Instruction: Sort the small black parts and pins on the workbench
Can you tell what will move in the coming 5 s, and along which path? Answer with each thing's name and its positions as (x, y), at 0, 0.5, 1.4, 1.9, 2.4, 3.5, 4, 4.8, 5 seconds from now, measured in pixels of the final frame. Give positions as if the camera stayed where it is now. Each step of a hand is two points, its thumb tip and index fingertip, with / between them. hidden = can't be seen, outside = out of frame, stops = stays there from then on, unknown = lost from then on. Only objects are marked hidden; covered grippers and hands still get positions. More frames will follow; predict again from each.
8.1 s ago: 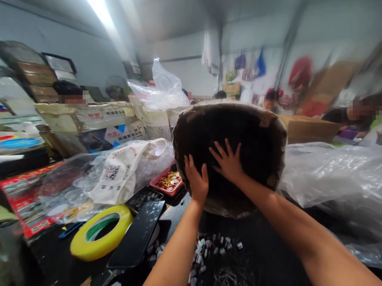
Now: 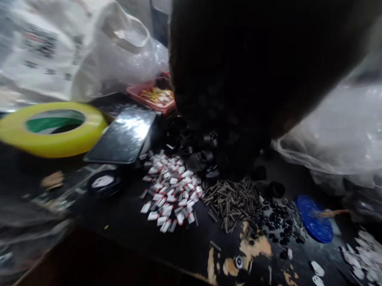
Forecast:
pile of small white-and-red parts: (171, 191) (171, 191) (171, 191) (185, 185) (183, 181) (215, 216) (222, 225) (222, 216) (216, 204)

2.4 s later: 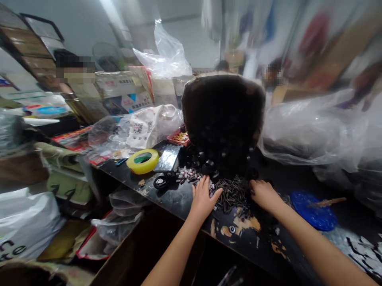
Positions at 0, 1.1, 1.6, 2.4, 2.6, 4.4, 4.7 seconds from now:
pile of small white-and-red parts: (194, 180) (217, 203) (218, 205) (213, 194) (214, 192) hidden hidden
large clear plastic bag: (307, 131) (307, 131) (307, 131) (307, 131) (307, 131) (306, 128) (290, 136)
left hand: (219, 188)/(211, 177) (217, 173)/(209, 167) (223, 183)/(218, 174) (215, 217)/(205, 190) (228, 212)/(217, 186) (298, 135)/(295, 117) (281, 150)/(283, 139)
right hand: (249, 192)/(253, 189) (249, 190)/(250, 185) (250, 192)/(252, 188) (225, 186)/(220, 183) (234, 213)/(229, 215) (305, 134)/(306, 125) unknown

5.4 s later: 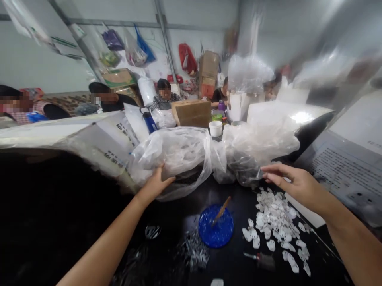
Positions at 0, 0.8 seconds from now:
left hand: (174, 172)/(167, 161) outside
right hand: (268, 172)/(261, 167) outside

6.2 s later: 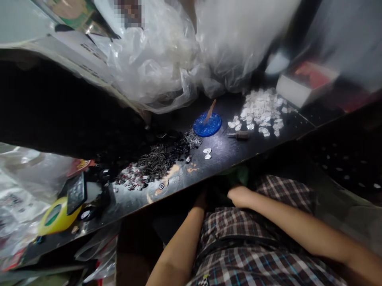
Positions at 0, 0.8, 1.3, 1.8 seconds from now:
green plastic bag: (238, 176) (202, 205) (203, 207) (210, 210)

